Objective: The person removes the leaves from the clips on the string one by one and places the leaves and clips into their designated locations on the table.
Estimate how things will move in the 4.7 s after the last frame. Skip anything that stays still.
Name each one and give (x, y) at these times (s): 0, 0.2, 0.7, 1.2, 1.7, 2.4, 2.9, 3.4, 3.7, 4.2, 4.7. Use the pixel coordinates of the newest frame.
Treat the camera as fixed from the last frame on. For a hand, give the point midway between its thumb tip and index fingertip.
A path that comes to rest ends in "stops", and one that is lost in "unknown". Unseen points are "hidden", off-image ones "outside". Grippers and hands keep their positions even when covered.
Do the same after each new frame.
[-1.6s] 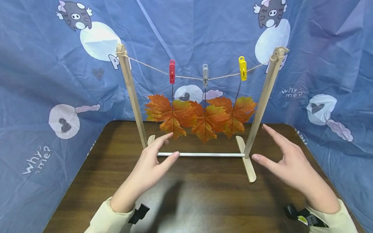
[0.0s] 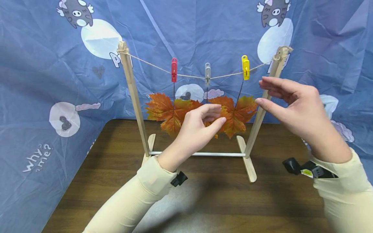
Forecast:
yellow clothespin: (245, 67) (245, 67) (245, 67) (245, 67) (245, 67) (245, 69) (246, 72) (246, 66) (246, 63) (252, 56) (256, 61)
orange maple leaf: (236, 115) (236, 115) (236, 115) (236, 115) (236, 115) (237, 116) (237, 118) (240, 118) (234, 122) (241, 135) (245, 149)
left hand: (220, 113) (225, 108) (231, 99) (236, 91) (239, 88) (239, 88) (240, 89) (240, 90) (240, 93) (244, 103) (247, 118)
right hand: (253, 93) (253, 85) (249, 69) (244, 60) (240, 62) (240, 65) (239, 67) (240, 60) (242, 55) (249, 50) (254, 56)

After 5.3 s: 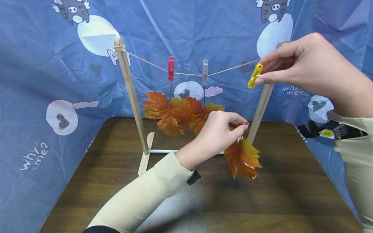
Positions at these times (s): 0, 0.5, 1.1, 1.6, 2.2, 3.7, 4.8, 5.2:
yellow clothespin: (255, 76) (254, 89) (252, 100) (246, 113) (240, 127) (221, 156) (222, 165) (222, 166)
orange maple leaf: (241, 157) (241, 163) (236, 171) (221, 175) (200, 180) (163, 199) (162, 209) (163, 209)
left hand: (243, 126) (242, 132) (237, 140) (221, 145) (202, 149) (170, 161) (171, 173) (172, 174)
right hand: (254, 76) (253, 93) (249, 102) (244, 114) (238, 127) (222, 155) (221, 165) (222, 165)

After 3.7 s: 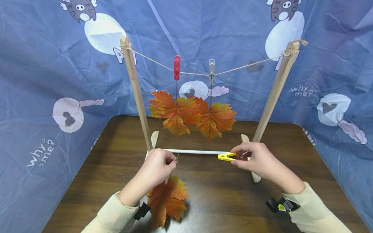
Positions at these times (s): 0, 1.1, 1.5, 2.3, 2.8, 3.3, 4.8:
yellow clothespin: (227, 157) (227, 166) (227, 167) (228, 169) stops
orange maple leaf: (167, 199) (166, 208) (167, 209) (168, 209) (169, 209) (169, 209) (161, 208)
left hand: (175, 161) (175, 173) (176, 174) (178, 175) (177, 175) (178, 173) (187, 150)
right hand: (227, 156) (226, 166) (227, 166) (227, 168) (228, 169) (229, 168) (223, 155)

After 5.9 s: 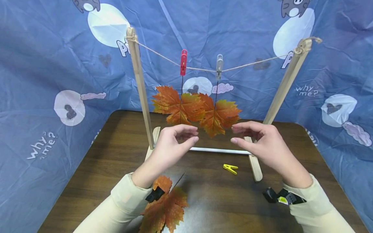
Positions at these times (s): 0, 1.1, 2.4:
left hand: (196, 134) (204, 112) (212, 93)
right hand: (228, 133) (227, 106) (226, 66)

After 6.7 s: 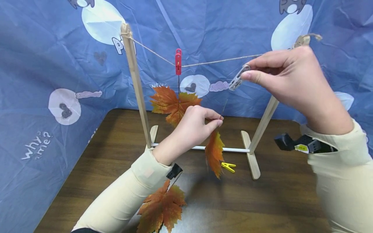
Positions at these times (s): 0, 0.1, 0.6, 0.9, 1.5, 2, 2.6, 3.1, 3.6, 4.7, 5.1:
gray clothespin: (239, 78) (240, 81) (241, 96) (238, 107) (234, 121) (232, 128) (231, 135) (228, 143) (227, 149) (224, 166) (225, 172)
orange maple leaf: (214, 152) (216, 155) (213, 163) (210, 168) (201, 173) (193, 178) (183, 184) (175, 190) (168, 195) (162, 197) (162, 200)
left hand: (219, 122) (220, 124) (219, 132) (215, 137) (207, 142) (201, 146) (194, 148) (186, 152) (180, 157) (170, 163) (169, 165)
right hand: (240, 75) (240, 79) (239, 97) (236, 107) (232, 121) (229, 127) (228, 134) (228, 142) (228, 149) (224, 165) (226, 170)

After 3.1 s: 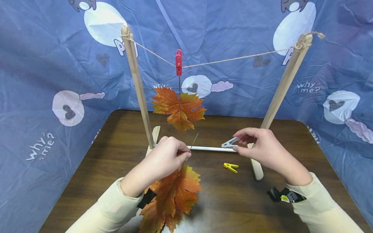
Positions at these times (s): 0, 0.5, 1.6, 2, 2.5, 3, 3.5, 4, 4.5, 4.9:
gray clothespin: (230, 144) (229, 149) (226, 167) (227, 172) (228, 173) stops
orange maple leaf: (177, 190) (169, 196) (164, 198) (164, 200) (165, 203) (167, 206) stops
left hand: (188, 153) (182, 157) (172, 163) (170, 165) (171, 168) (175, 171) stops
right hand: (230, 142) (230, 149) (226, 166) (228, 171) (228, 173) stops

